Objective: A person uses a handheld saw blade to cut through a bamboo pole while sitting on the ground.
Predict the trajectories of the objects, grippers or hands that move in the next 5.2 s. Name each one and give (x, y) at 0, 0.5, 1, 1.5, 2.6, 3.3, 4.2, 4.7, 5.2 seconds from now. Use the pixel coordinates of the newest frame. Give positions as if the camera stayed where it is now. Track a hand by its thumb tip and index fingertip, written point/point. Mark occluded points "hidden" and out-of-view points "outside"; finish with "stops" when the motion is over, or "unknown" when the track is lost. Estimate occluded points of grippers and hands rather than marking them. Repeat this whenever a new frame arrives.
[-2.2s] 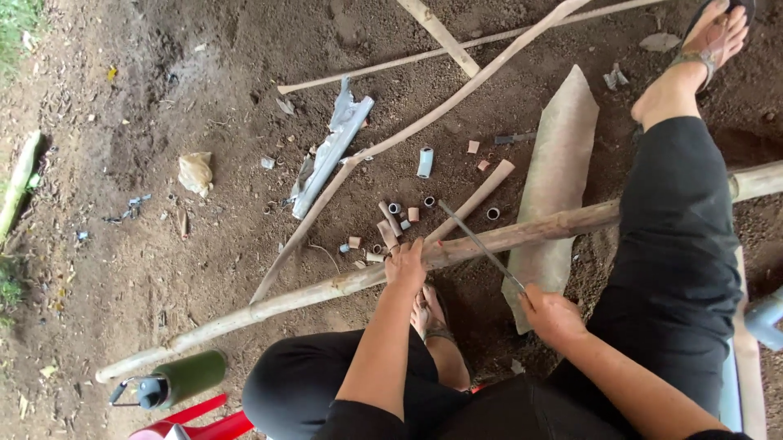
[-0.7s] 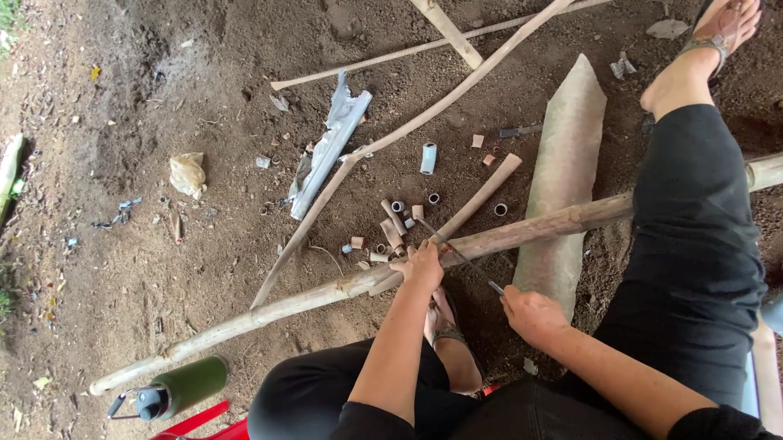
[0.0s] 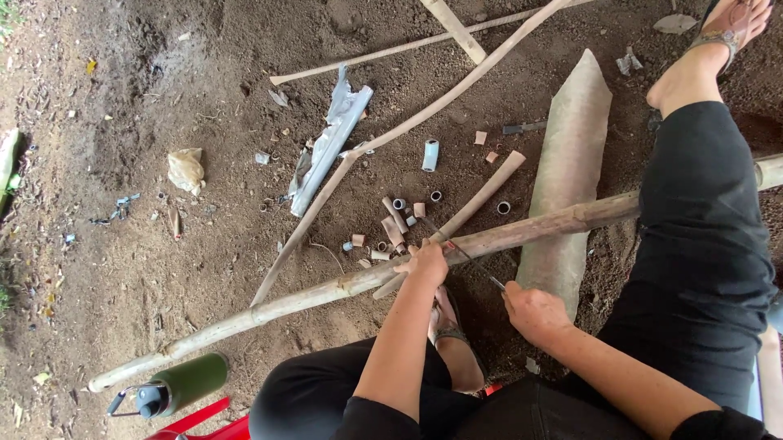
right hand: (503, 298)/(518, 302) (509, 304)/(517, 308) (495, 289)/(494, 295) (504, 299)/(503, 305) (502, 303)/(501, 308) (498, 306)/(497, 312) (488, 290)/(488, 298) (490, 294)/(489, 301) (499, 297)/(500, 307)

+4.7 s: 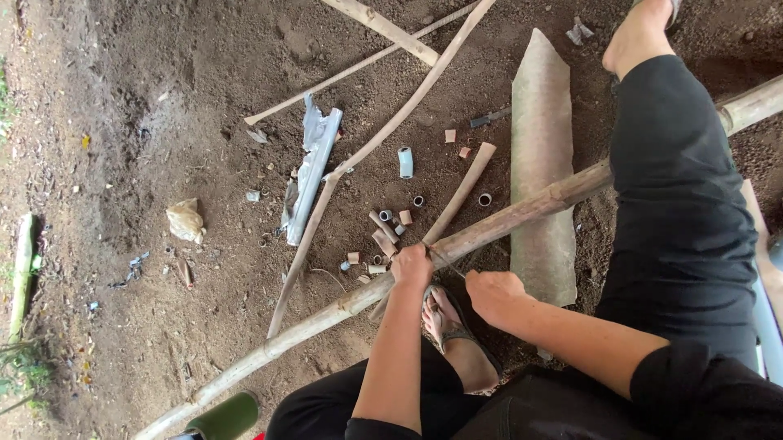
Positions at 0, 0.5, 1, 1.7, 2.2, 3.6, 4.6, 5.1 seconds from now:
handheld saw blade: (445, 262) (452, 262) (444, 253) (463, 268) (447, 257) (454, 242) (489, 216) (511, 219)
long bamboo pole: (453, 248) (453, 248) (453, 248) (453, 248) (453, 248) (447, 246) (443, 311) (464, 326)
short tan pipe piece: (387, 299) (385, 298) (386, 295) (390, 287) (398, 292) (405, 297) hidden hidden
left hand: (423, 257)/(425, 261) (426, 255)/(427, 257) (426, 255)/(428, 257) (422, 258)/(423, 252) (440, 251)/(436, 254) (430, 254)/(435, 256) (469, 275)/(468, 277) (473, 290)/(466, 291)
right hand: (480, 284)/(481, 292) (489, 285)/(492, 295) (490, 284)/(495, 294) (490, 290)/(495, 286) (494, 287)/(507, 296) (500, 280)/(512, 283) (534, 270)/(541, 259) (549, 276)/(554, 268)

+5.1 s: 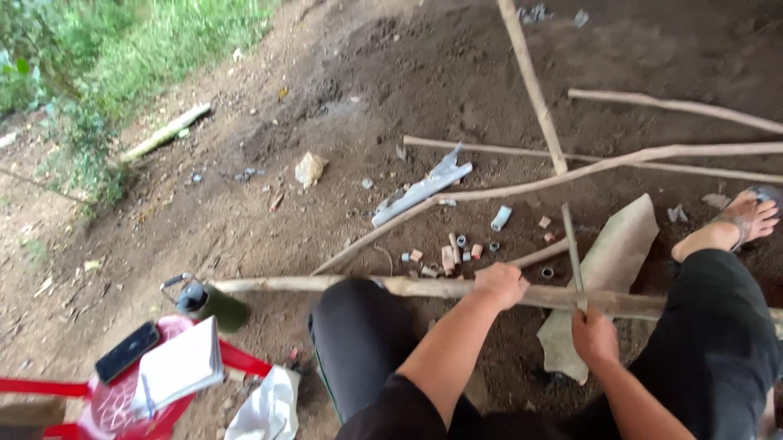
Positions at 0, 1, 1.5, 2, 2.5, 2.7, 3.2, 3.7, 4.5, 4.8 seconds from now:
handheld saw blade: (574, 259) (564, 269) (532, 286) (528, 282) (533, 271) (532, 267) (585, 258) (559, 238) (563, 268) (544, 299)
long bamboo pole: (502, 293) (508, 286) (518, 285) (513, 284) (518, 288) (515, 286) (518, 295) (508, 297) (514, 300) (539, 310)
short tan pipe piece: hidden hidden (458, 283) hidden hidden hidden (458, 307) hidden hidden (471, 300)
left hand: (522, 277)/(510, 282) (499, 282)/(501, 282) (506, 286)/(507, 284) (495, 296)/(496, 273) (488, 294)/(496, 277) (488, 294)/(497, 276) (498, 307)/(510, 286) (511, 310)/(523, 288) (503, 284)/(503, 280) (522, 299)/(522, 300)
right hand: (575, 312)/(578, 315) (566, 319)/(569, 319) (546, 333)/(554, 333) (542, 322)/(544, 330) (544, 308)/(542, 321) (542, 305)/(543, 319) (602, 299)/(608, 302) (520, 244)/(520, 230) (578, 315)/(586, 321) (566, 346)/(567, 357)

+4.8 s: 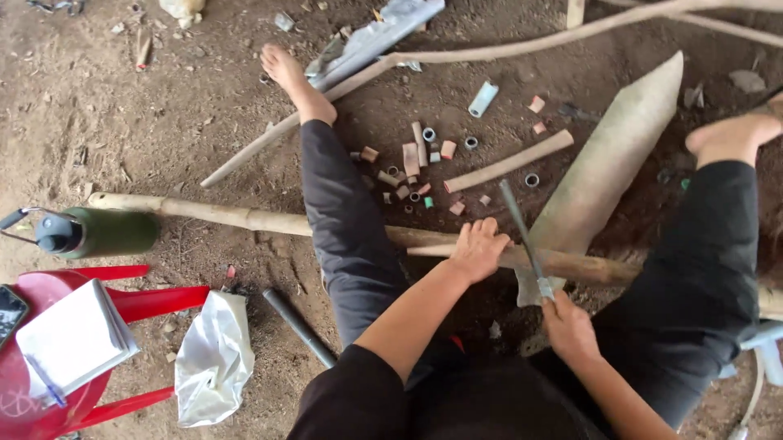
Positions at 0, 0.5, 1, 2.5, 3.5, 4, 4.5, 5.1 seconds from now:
handheld saw blade: (526, 241) (517, 247) (509, 271) (503, 267) (504, 250) (502, 258) (520, 236) (506, 273)
short tan pipe piece: (440, 251) (438, 251) (424, 255) (410, 257) (416, 257) (415, 258) (418, 253) (409, 262)
left hand: (500, 245)/(500, 245) (500, 249)/(497, 245) (483, 251)/(479, 246) (474, 258)/(468, 251) (480, 261)/(474, 251) (483, 262)/(478, 254) (482, 254)/(478, 243) (481, 253)/(471, 249)
right hand: (548, 301)/(548, 307) (539, 310)/(549, 319) (523, 312)/(530, 317) (522, 310)/(526, 324) (525, 303)/(529, 318) (522, 296)/(519, 311) (532, 294)/(534, 291) (526, 315)/(526, 326)

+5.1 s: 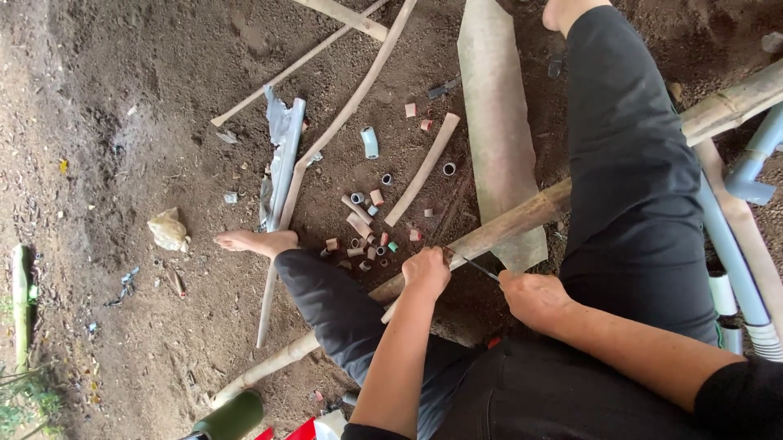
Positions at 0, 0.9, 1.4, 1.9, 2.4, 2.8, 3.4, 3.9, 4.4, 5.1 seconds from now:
right hand: (512, 285)/(519, 295) (498, 274)/(504, 284) (501, 277)/(506, 287) (507, 284)/(513, 295) (506, 281)/(513, 292) (502, 286)/(510, 296) (500, 290)/(501, 296) (505, 289)/(509, 297) stops

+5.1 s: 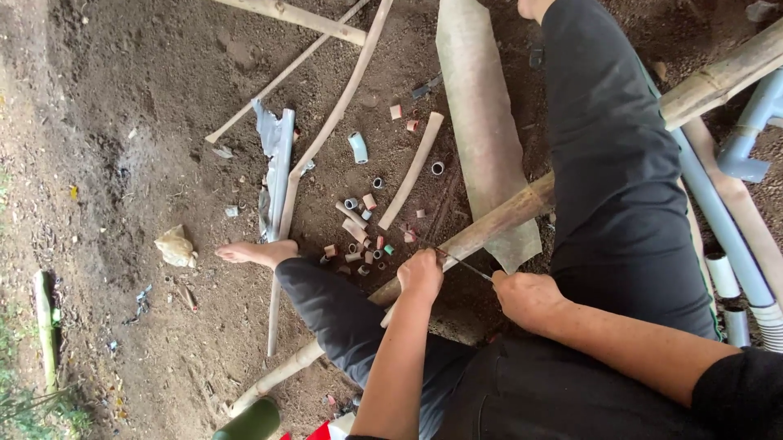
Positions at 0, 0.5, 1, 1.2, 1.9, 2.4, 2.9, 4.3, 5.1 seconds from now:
handheld saw blade: (466, 265) (458, 265) (459, 265) (455, 268) (443, 255) (436, 251) (450, 225) (483, 262) (402, 209)
short tan pipe piece: (390, 314) (390, 317) (391, 317) (383, 326) hidden hidden (397, 310) (405, 309) (398, 300)
left hand: (434, 263)/(431, 266) (436, 263)/(432, 266) (435, 264)/(432, 265) (432, 264)/(429, 267) (433, 260)/(426, 262) (430, 266)/(421, 267) (437, 263)/(428, 263) (443, 266)/(440, 267) (452, 261)/(449, 254)
right hand: (504, 283)/(511, 294) (490, 281)/(494, 287) (487, 279)/(491, 280) (484, 281)/(484, 280) (480, 271)/(480, 268) (483, 270)/(484, 269) (503, 262)/(505, 257) (512, 279)/(524, 291) (463, 250)/(467, 244)

